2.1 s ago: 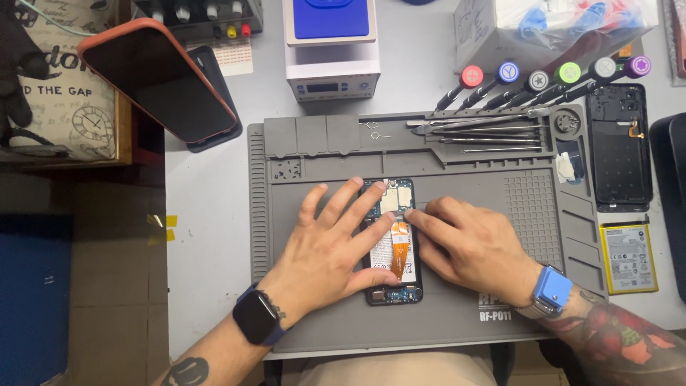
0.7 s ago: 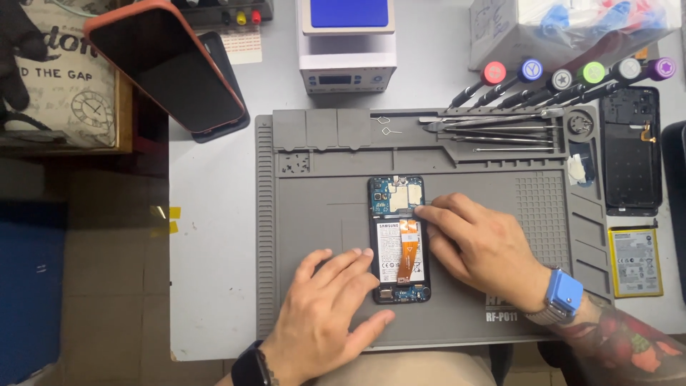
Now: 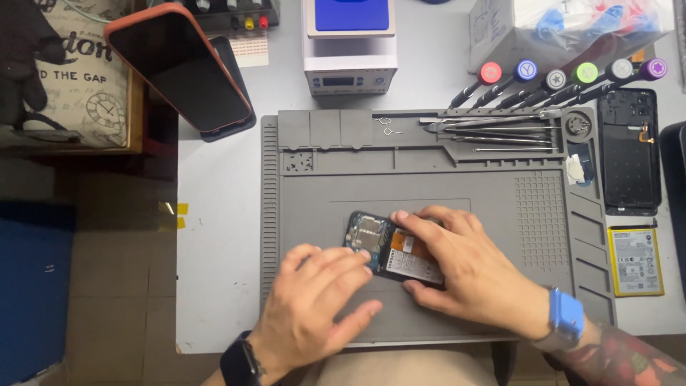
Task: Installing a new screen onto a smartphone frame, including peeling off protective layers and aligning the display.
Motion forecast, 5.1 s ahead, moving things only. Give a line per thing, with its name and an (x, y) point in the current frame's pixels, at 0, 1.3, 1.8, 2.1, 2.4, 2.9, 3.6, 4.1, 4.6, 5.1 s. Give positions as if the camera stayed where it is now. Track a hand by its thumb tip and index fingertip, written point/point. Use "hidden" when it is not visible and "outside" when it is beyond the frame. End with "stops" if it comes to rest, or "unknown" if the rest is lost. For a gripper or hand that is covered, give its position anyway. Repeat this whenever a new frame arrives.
left hand: (380, 301)/(369, 274) (407, 324)/(396, 289) (409, 325)/(399, 279) (410, 325)/(398, 279) (409, 325)/(398, 277) (409, 326)/(398, 276) (403, 318)/(397, 276) (371, 286)/(368, 248) (377, 284)/(373, 245) (381, 283)/(378, 254)
right hand: (410, 285)/(402, 215) (390, 240)/(395, 239) (385, 238)/(398, 240) (384, 238)/(398, 245) (381, 235)/(397, 245) (381, 235)/(398, 246) (386, 232)/(397, 240) (414, 287)/(409, 243) (414, 281)/(412, 244) (414, 280)/(414, 244)

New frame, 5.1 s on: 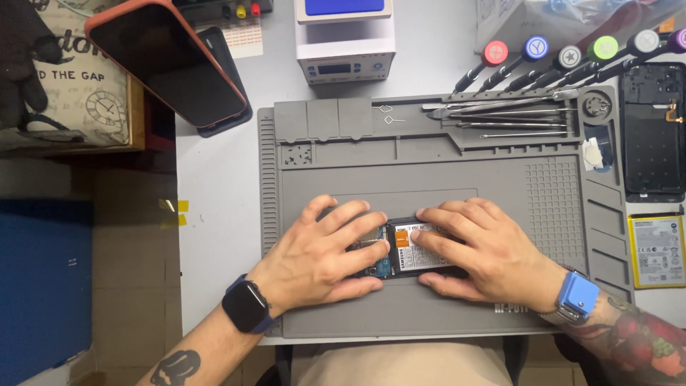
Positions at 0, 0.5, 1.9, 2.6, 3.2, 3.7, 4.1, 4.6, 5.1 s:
left hand: (385, 279)/(382, 249) (382, 277)/(377, 237) (424, 279)/(443, 245) (432, 270)/(452, 237) (431, 270)/(451, 240) (430, 271)/(449, 242) (446, 307)/(455, 262) (455, 322)/(456, 262) (465, 345)/(462, 260)
right hand: (420, 275)/(420, 237) (472, 275)/(476, 229) (460, 295)/(454, 242) (447, 294)/(462, 246) (481, 241)/(487, 239) (461, 222)/(498, 250) (462, 211)/(460, 210) (460, 211)/(464, 210) (449, 205)/(472, 208)

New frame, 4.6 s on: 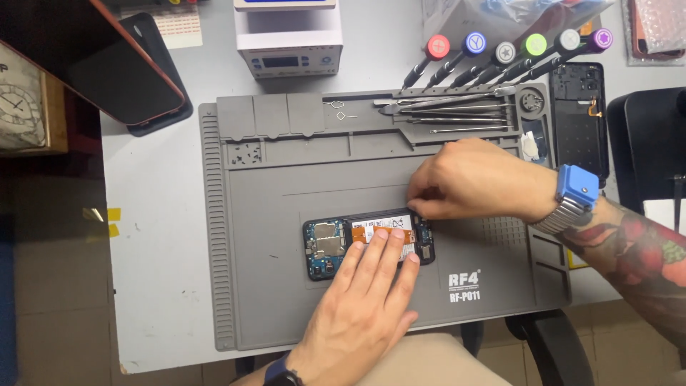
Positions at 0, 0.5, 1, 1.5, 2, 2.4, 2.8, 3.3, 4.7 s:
left hand: (417, 315)/(415, 256) (427, 337)/(420, 253) (425, 334)/(417, 253) (424, 334)/(417, 253) (423, 335)/(417, 253) (423, 337)/(410, 249) (424, 336)/(407, 247) (425, 338)/(408, 247) (416, 315)/(422, 284)
right hand: (417, 205)/(421, 204) (406, 200)/(428, 202) (351, 207)/(363, 209) (344, 213)/(355, 218) (344, 214)/(356, 219) (355, 213)/(375, 213) (429, 227)/(452, 254) (430, 226)/(451, 252) (361, 254)/(350, 236)

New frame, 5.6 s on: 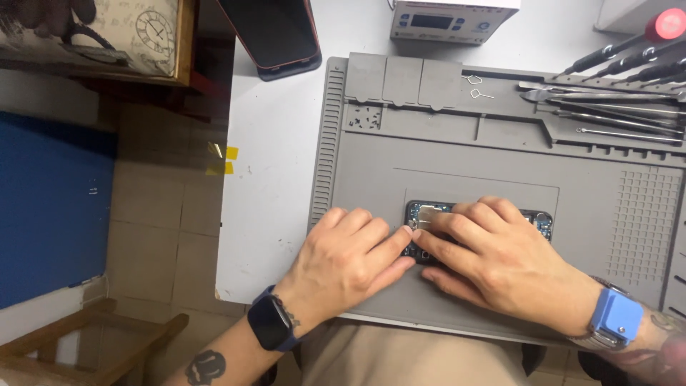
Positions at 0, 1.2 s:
right hand: (422, 270)/(416, 232) (431, 273)/(432, 235)

